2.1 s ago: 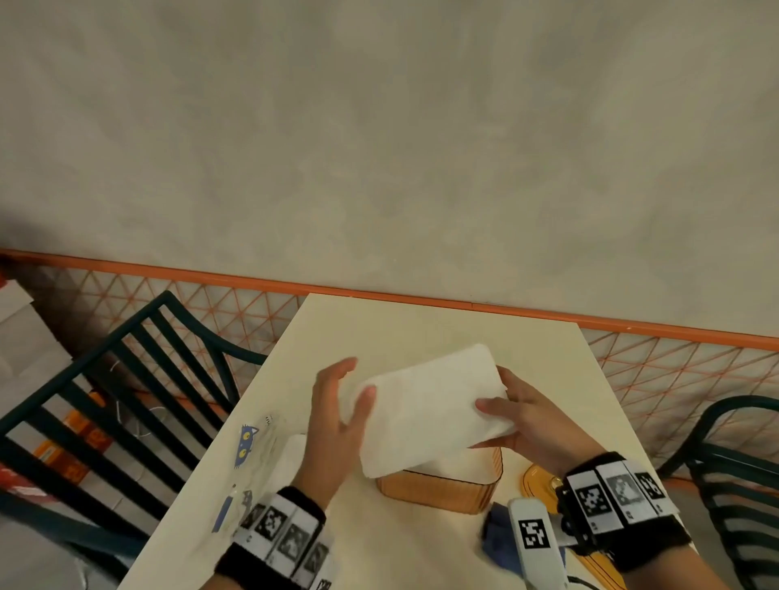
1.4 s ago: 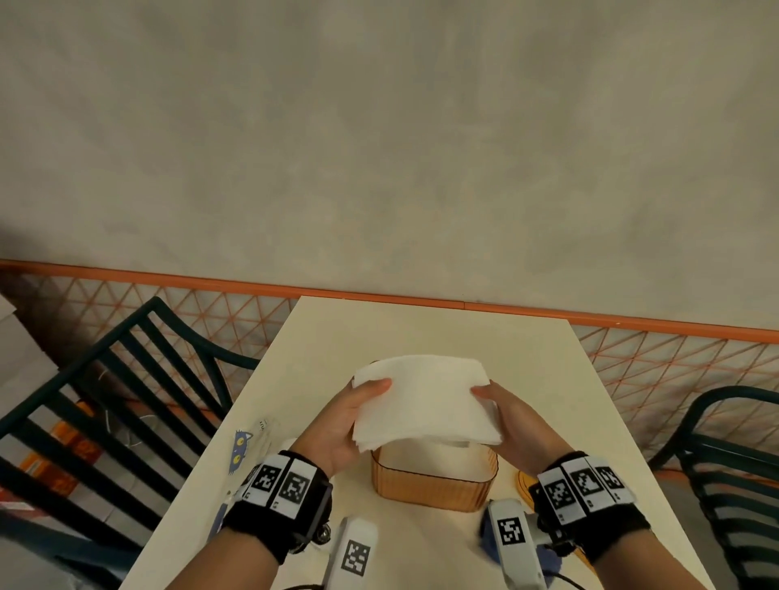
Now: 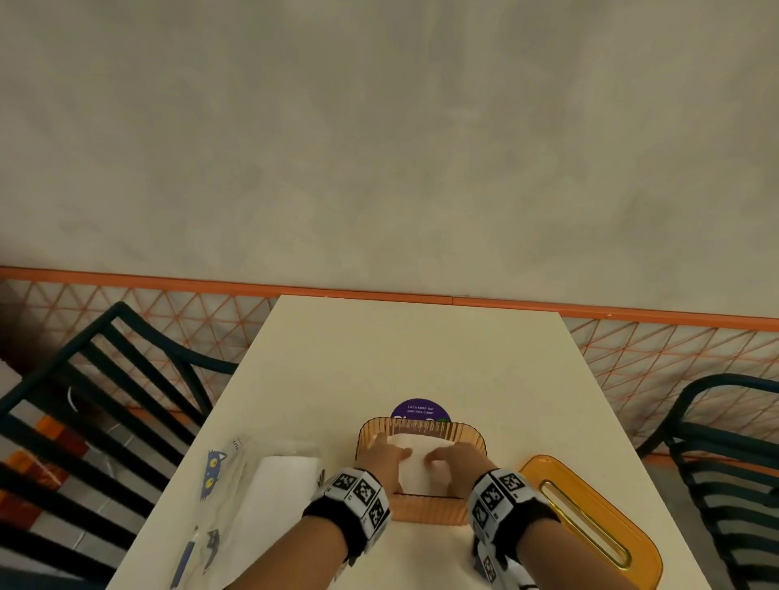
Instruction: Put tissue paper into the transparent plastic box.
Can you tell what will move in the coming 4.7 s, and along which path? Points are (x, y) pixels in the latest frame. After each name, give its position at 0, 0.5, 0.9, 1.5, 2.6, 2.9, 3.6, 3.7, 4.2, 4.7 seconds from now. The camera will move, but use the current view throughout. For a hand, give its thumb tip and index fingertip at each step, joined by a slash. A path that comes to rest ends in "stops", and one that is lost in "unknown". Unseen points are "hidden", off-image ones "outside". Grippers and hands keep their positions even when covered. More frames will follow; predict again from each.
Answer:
white tissue stack: (420, 464) (424, 485) (424, 485) (424, 485) (424, 485) (424, 485) hidden hidden hidden hidden
white tissue stack: (273, 505) (279, 506) (279, 508) (273, 507) (404, 452) (419, 454) (426, 481) (426, 482) (417, 477) (426, 501)
white tissue stack: hidden hidden hidden hidden (263, 515) (263, 515) (263, 515) (263, 515) (263, 515) (279, 508)
left hand: (394, 486)/(407, 445) (293, 492)/(273, 469) (303, 506)/(283, 489) (289, 498)/(289, 469) (321, 415)/(340, 425) (361, 422)/(360, 413) (378, 441)/(385, 418) (390, 456)/(400, 438) (381, 449)/(387, 432) (314, 526)/(276, 499)
right hand: (448, 472)/(425, 451) (484, 461)/(482, 423) (486, 472)/(485, 433) (483, 474)/(483, 435) (452, 428)/(467, 361) (468, 415)/(487, 370) (463, 457)/(447, 418) (449, 472)/(429, 435) (445, 470)/(434, 438) (483, 476)/(485, 437)

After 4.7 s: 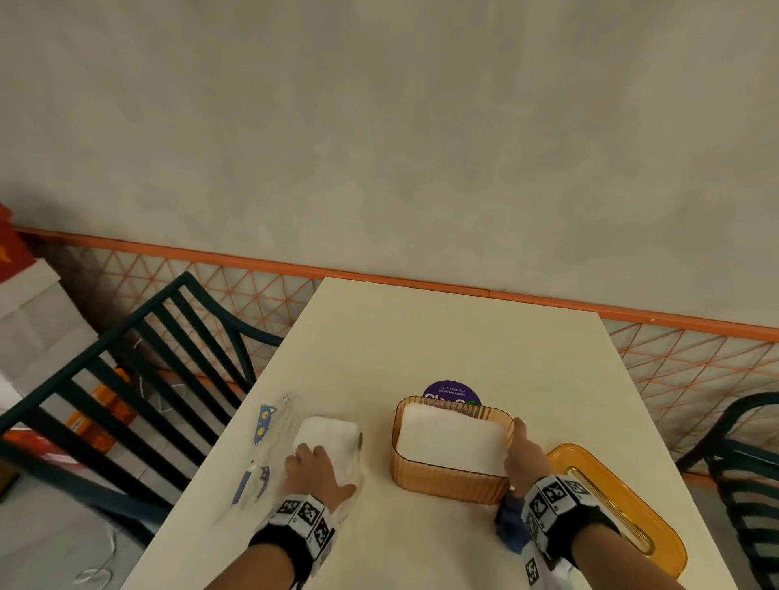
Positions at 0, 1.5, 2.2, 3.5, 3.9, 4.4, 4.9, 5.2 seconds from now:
white tissue stack: (323, 455) (455, 401) (464, 412) (457, 439) (453, 452) stops
left hand: (350, 478)/(318, 451) (438, 424)/(437, 404) (406, 401)/(407, 394) (416, 460)/(446, 431) (350, 406)/(360, 396) (341, 466)/(325, 454) (331, 444)/(320, 444) (319, 447)/(317, 434)
right hand: (510, 453)/(514, 418) (473, 385)/(471, 356) (510, 398)/(533, 362) (487, 464)/(450, 432) (490, 433)/(480, 407) (501, 435)/(505, 410) stops

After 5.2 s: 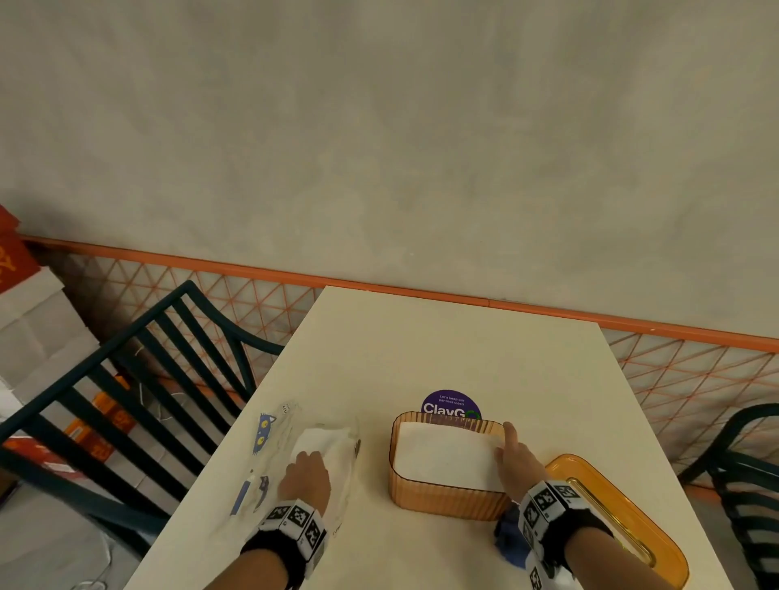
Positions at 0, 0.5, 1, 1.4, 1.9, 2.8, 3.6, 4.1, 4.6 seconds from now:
white tissue stack: (316, 464) (391, 387) (461, 403) (461, 425) (466, 428) (466, 449) (453, 465) stops
left hand: (318, 457)/(316, 443) (372, 373)/(375, 368) (407, 387)/(378, 365) (404, 420)/(414, 397) (410, 422)/(408, 416) (413, 460)/(451, 436) (345, 434)/(345, 426) (343, 491)/(322, 471) (325, 481)/(319, 466)
right hand: (497, 447)/(504, 423) (449, 355)/(429, 384) (483, 393)/(475, 355) (491, 431)/(481, 411) (492, 438)/(486, 415) (490, 470)/(461, 425) (497, 445)/(485, 416) (510, 470)/(501, 413) (508, 469)/(499, 412)

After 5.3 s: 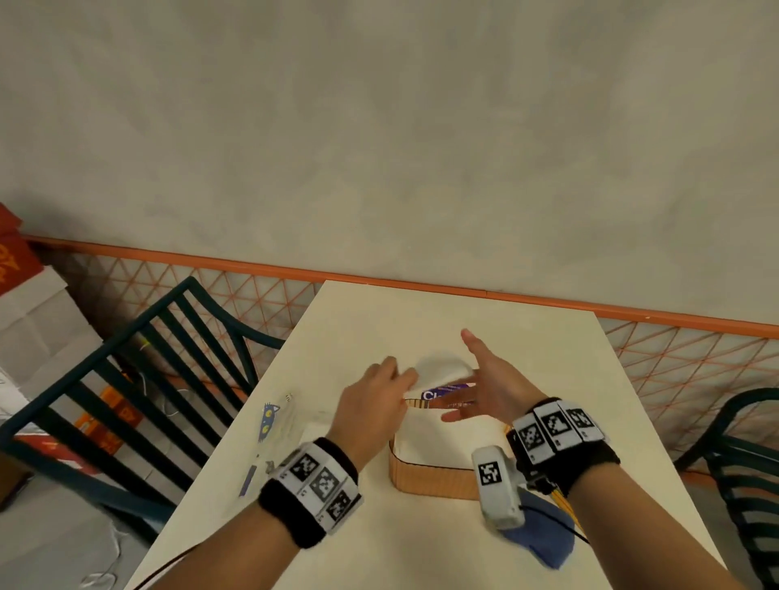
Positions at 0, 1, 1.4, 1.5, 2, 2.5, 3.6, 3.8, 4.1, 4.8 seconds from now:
white tissue stack: (430, 373) (452, 405) (455, 427) (456, 427) (440, 431) (454, 437) stops
white tissue stack: hidden (317, 460) (317, 460) (317, 460) (317, 460) (325, 458) (387, 346) (448, 368) (458, 387) (457, 406)
left hand: (399, 399)/(407, 380) (399, 400)/(393, 368) (415, 433)/(420, 392) (439, 458)/(441, 426) (386, 399)/(392, 394) (343, 475)/(327, 453) (379, 366)/(379, 354) (420, 429)/(431, 402) (436, 390)/(417, 346) (414, 397)/(421, 378)
right hand: (452, 337)/(451, 347) (493, 412)/(493, 400) (492, 428)/(489, 394) (471, 436)/(461, 402) (464, 450)/(442, 425) (484, 437)/(486, 406) (463, 337)/(461, 333) (448, 348)/(454, 333) (484, 367)/(488, 317) (493, 405)/(493, 390)

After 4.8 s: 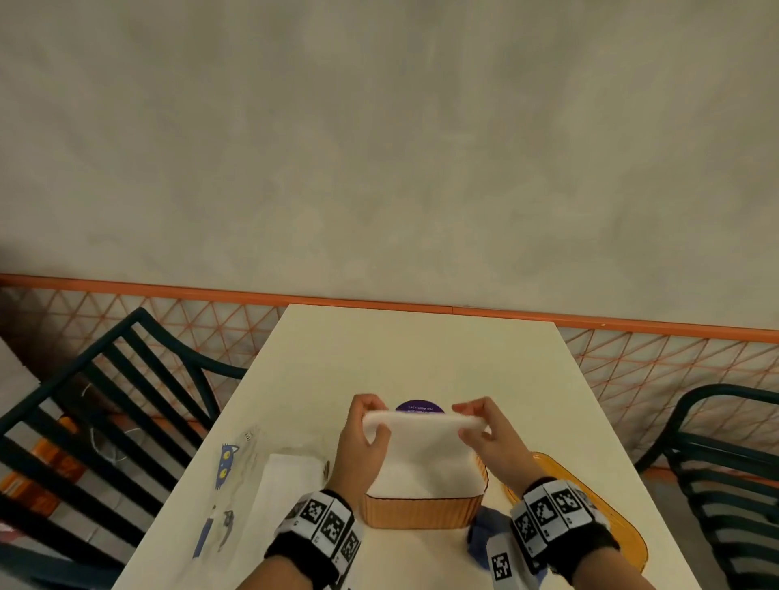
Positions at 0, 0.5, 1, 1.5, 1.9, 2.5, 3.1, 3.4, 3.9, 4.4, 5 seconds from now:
white tissue stack: (424, 435) (424, 423) (423, 460) (418, 466) (414, 466) (419, 469) stops
white tissue stack: (280, 499) (280, 499) (280, 499) (280, 499) (280, 499) (288, 494) (283, 475) (323, 382) (415, 383) (440, 412) (420, 407)
left hand: (380, 428)/(386, 408) (373, 419)/(372, 399) (366, 451)/(380, 408) (378, 484)/(411, 453) (369, 486)/(410, 455) (294, 486)/(282, 471) (285, 487)/(286, 472) (306, 401)/(302, 387) (397, 401)/(391, 389) (424, 458)/(429, 417) (385, 406)/(389, 405)
right hand: (461, 429)/(459, 414) (463, 414)/(461, 403) (458, 455)/(462, 419) (452, 483)/(417, 447) (461, 489)/(417, 460) (458, 460)/(442, 439) (453, 471)/(442, 438) (432, 405)/(423, 393) (436, 383)/(429, 428) (446, 395)/(448, 375) (445, 388)/(439, 362)

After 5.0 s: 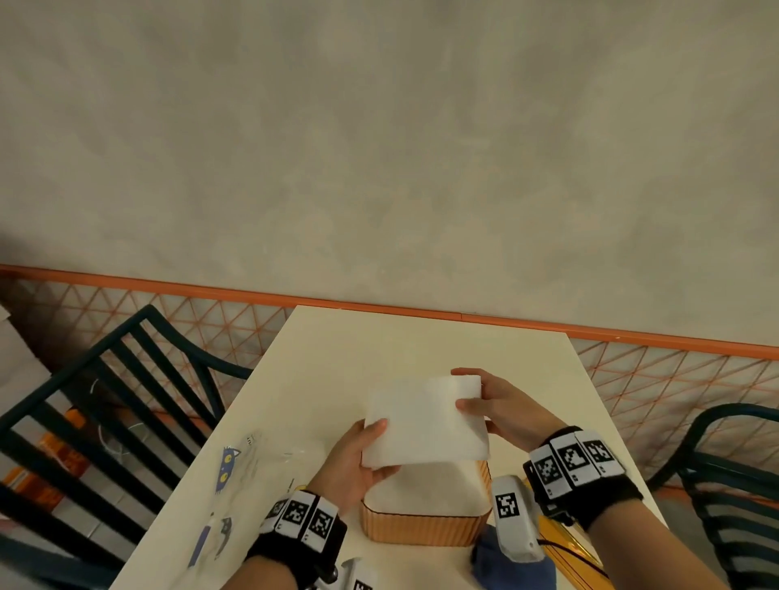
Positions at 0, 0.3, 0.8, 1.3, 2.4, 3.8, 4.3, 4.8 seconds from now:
white tissue stack: (426, 421) (426, 438) (426, 461) (429, 477) (428, 477) (439, 478) (444, 480) (436, 476)
left hand: (390, 417)/(395, 416) (386, 442)/(387, 412) (381, 446)/(381, 436) (380, 485)/(406, 437) (411, 490)/(421, 467) (430, 485)/(434, 434) (437, 470)/(432, 454) (408, 474)/(409, 462)
right hand: (453, 401)/(447, 374) (469, 431)/(460, 411) (464, 445)/(466, 432) (459, 462)/(463, 424) (462, 495)/(447, 485) (465, 452)/(467, 447) (458, 453)/(457, 444) (471, 472)/(462, 460)

